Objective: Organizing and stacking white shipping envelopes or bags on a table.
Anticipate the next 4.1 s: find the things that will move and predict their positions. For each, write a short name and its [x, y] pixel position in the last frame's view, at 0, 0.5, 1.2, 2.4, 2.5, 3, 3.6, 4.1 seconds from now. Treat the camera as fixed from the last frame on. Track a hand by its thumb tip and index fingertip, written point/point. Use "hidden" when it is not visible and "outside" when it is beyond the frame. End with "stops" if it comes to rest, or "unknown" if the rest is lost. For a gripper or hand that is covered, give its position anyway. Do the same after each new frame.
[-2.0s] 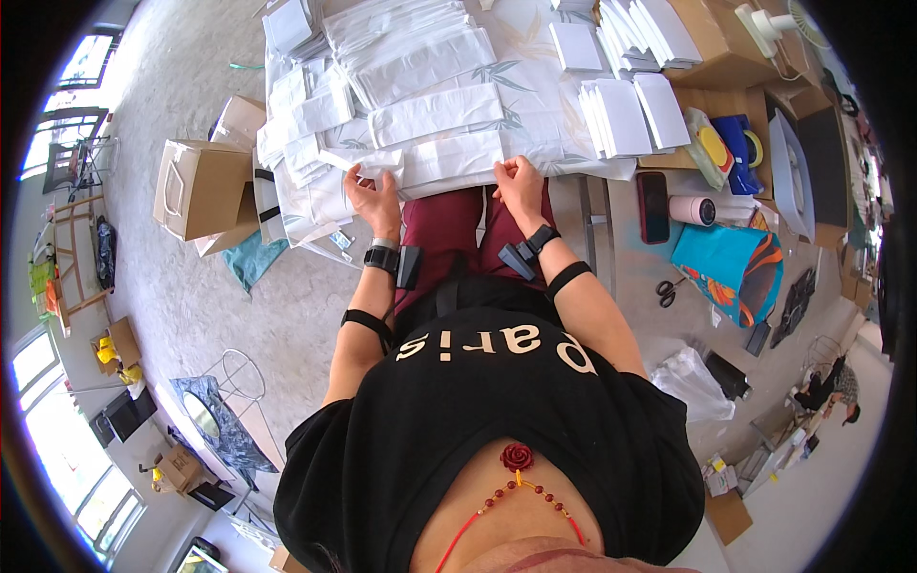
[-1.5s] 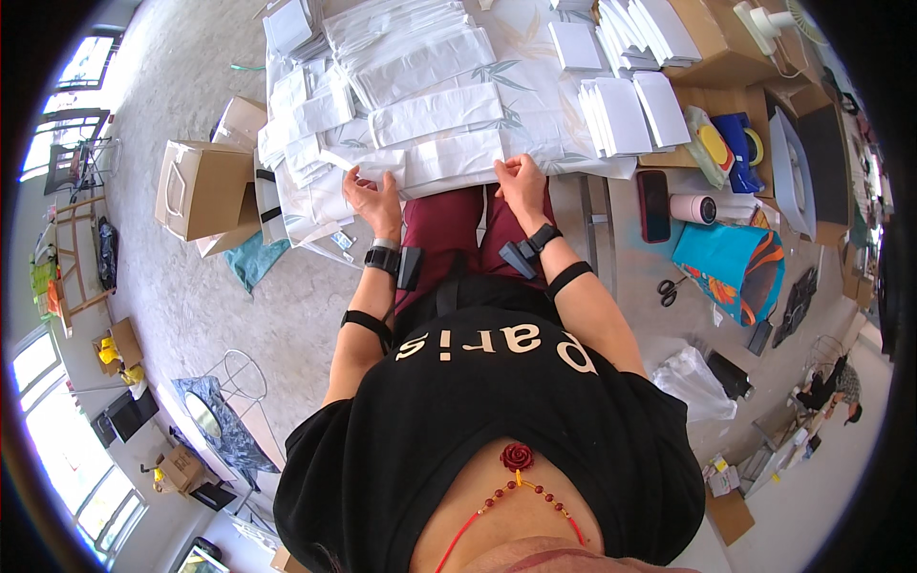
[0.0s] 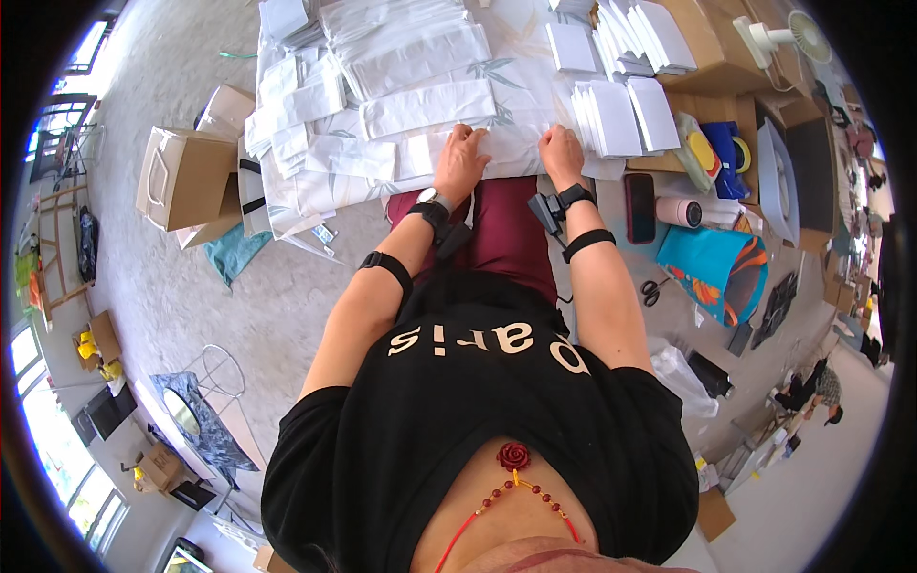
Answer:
left hand: [488, 158]/[485, 132] [488, 157]/[484, 131] [489, 160]/[487, 131] [439, 140]/[435, 139] [439, 140]/[434, 140] [440, 147]/[430, 143] [436, 150]/[424, 143] [330, 163]/[304, 170]
right hand: [546, 139]/[552, 134] [538, 136]/[545, 132] [521, 126]/[529, 111] [507, 139]/[508, 123] [511, 139]/[512, 124] [488, 141]/[487, 130] [486, 152]/[484, 130] [489, 157]/[485, 130]

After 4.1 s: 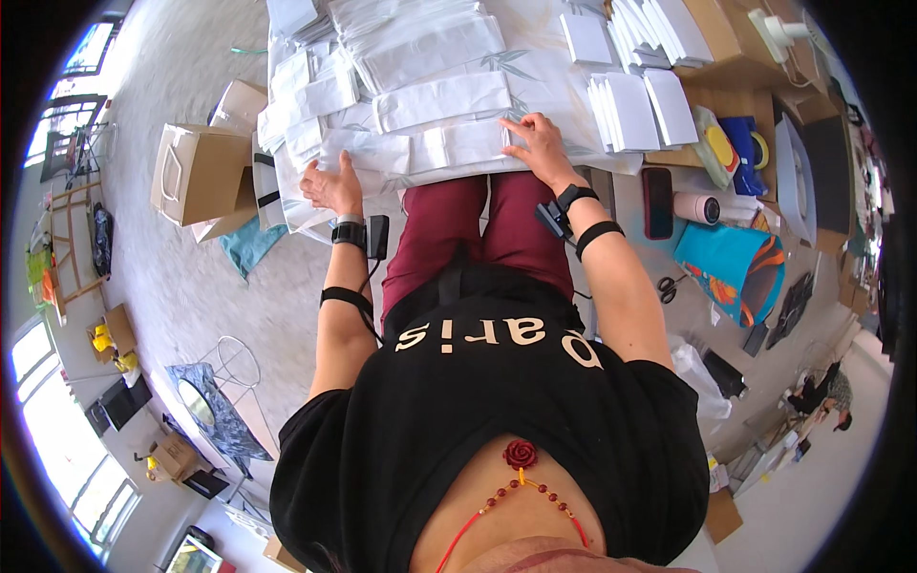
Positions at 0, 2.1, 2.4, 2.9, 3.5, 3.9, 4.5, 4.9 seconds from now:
white translucent plastic sleeve: [426, 149] [489, 138] [488, 140] [488, 140] [450, 144] [438, 145] stops
left hand: [344, 157]/[318, 163] [425, 165]/[421, 150] [426, 165]/[421, 151] [427, 165]/[422, 151] [428, 165]/[423, 151] [422, 162]/[417, 151] [407, 150]/[409, 143] [418, 149]/[421, 139]
right hand: [505, 150]/[501, 122] [565, 125]/[571, 123] [567, 127]/[573, 126] [568, 125]/[574, 123] [480, 137]/[478, 127] [456, 149]/[453, 137] [450, 159]/[444, 134] [448, 161]/[442, 133]

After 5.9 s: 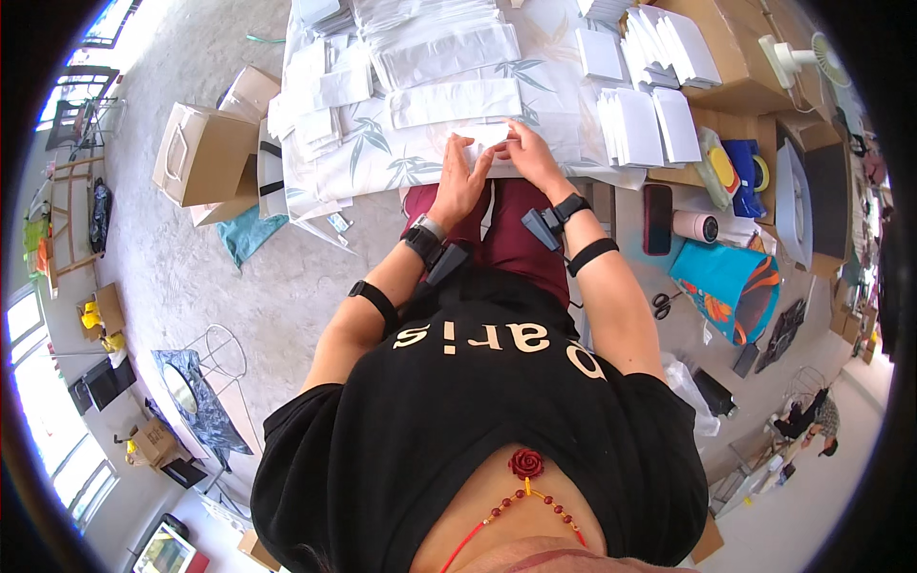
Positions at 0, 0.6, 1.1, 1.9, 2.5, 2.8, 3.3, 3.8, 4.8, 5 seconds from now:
white translucent plastic sleeve: [454, 102] [454, 102] [454, 102] [454, 102] [448, 104] [451, 103] [454, 104] [455, 102] [438, 153] [434, 155]
left hand: [489, 155]/[470, 142] [420, 142]/[418, 132] [487, 172]/[472, 128] [488, 188]/[473, 137] [494, 111]/[488, 106] [493, 106]/[488, 106] [480, 96]/[475, 95] [452, 81]/[456, 84] [448, 141]/[445, 138] [445, 145]/[442, 139]
right hand: [500, 140]/[499, 121] [510, 134]/[514, 117] [509, 133]/[513, 115] [490, 152]/[489, 137] [486, 155]/[486, 135] [487, 155]/[486, 137] [487, 154]/[485, 137] [489, 152]/[486, 135] [453, 141]/[457, 128] [451, 144]/[455, 131]

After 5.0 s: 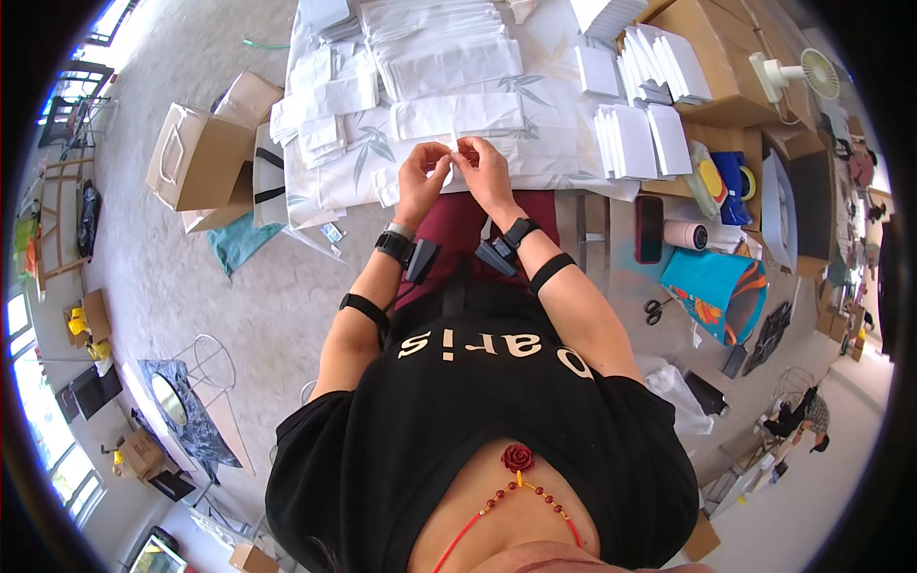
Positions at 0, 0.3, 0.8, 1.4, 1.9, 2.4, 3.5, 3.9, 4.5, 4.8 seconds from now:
left hand: [449, 156]/[446, 151] [445, 155]/[442, 150] [450, 153]/[449, 149] [413, 151]/[410, 148] [457, 165]/[432, 137] [449, 154]/[442, 145] [370, 186]/[363, 187] [385, 156]/[378, 157] [385, 162]/[378, 164] [380, 165]/[370, 165]
right hand: [455, 156]/[458, 143] [453, 159]/[454, 145] [463, 151]/[465, 147] [472, 154]/[473, 151] [463, 156]/[465, 156] [456, 158]/[452, 157] [489, 161]/[491, 161] [515, 164]/[520, 165] stops

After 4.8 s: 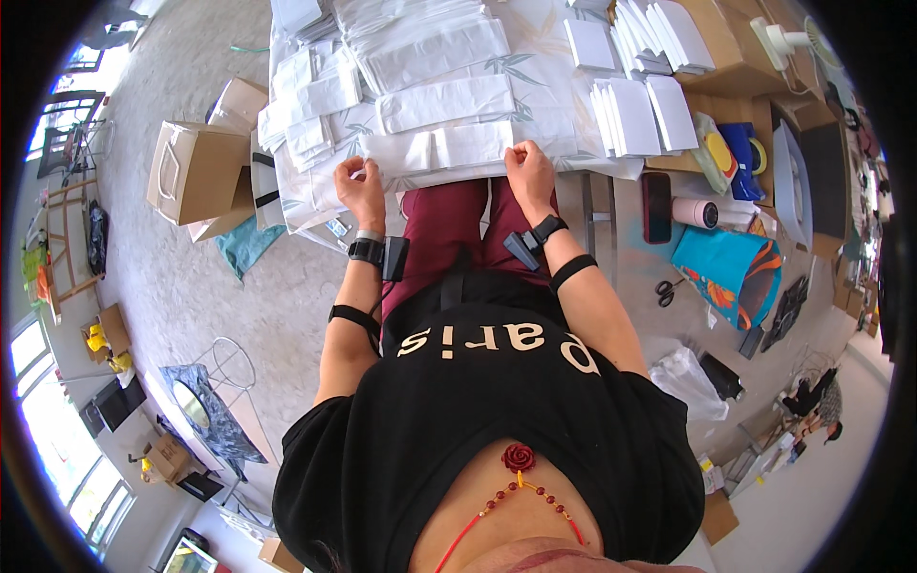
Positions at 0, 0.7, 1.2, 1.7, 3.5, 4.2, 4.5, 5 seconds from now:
white translucent plastic sleeve: [437, 148] [465, 146] [465, 146] [467, 145] [460, 147] [452, 147] [430, 149] [425, 150]
left hand: [370, 161]/[360, 162] [517, 167]/[505, 127] unknown
right hand: [507, 150]/[515, 152] [559, 139]/[574, 132] [561, 143]/[573, 138] [565, 139]/[577, 131] [506, 138]/[505, 127] [508, 155]/[502, 127] [508, 156]/[502, 127] [489, 141]/[501, 107]

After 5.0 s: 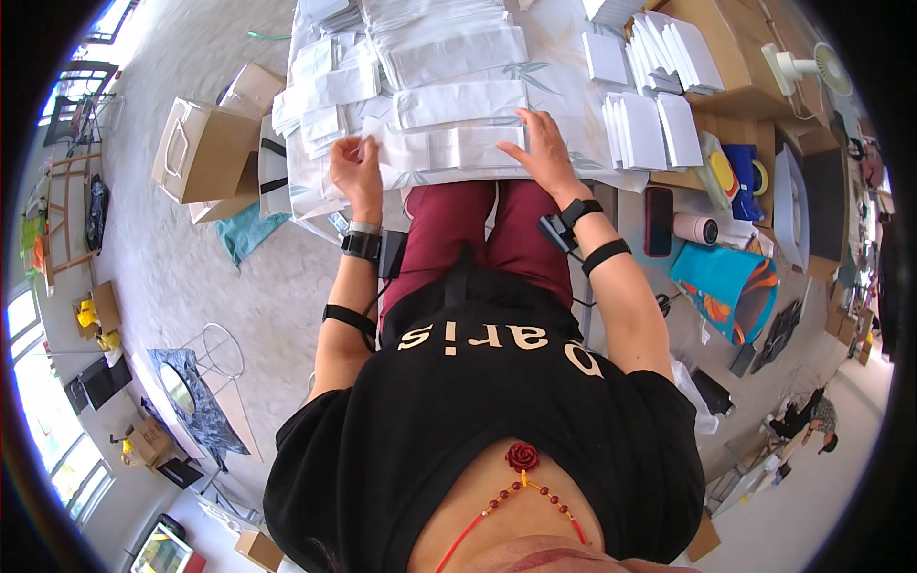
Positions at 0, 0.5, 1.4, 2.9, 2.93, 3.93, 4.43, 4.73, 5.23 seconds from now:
white translucent plastic sleeve: [437, 148] [446, 135] [498, 144] [479, 147] [474, 146] [447, 146] [452, 140] [464, 140] [490, 145]
left hand: [371, 139]/[359, 142] [457, 152]/[411, 118] [433, 167]/[429, 149] [435, 165]/[435, 151] [434, 165]/[434, 151] [429, 145]/[425, 145] [447, 146]/[442, 140] [468, 144]/[456, 143] [461, 134]/[466, 136]
right hand: [501, 144]/[515, 111] [467, 105]/[473, 104] [576, 128]/[578, 127] [523, 135]/[523, 123] [511, 137]/[511, 127] [460, 162]/[457, 137] [460, 163]/[457, 135] [469, 166]/[467, 131] [516, 145]/[523, 130]

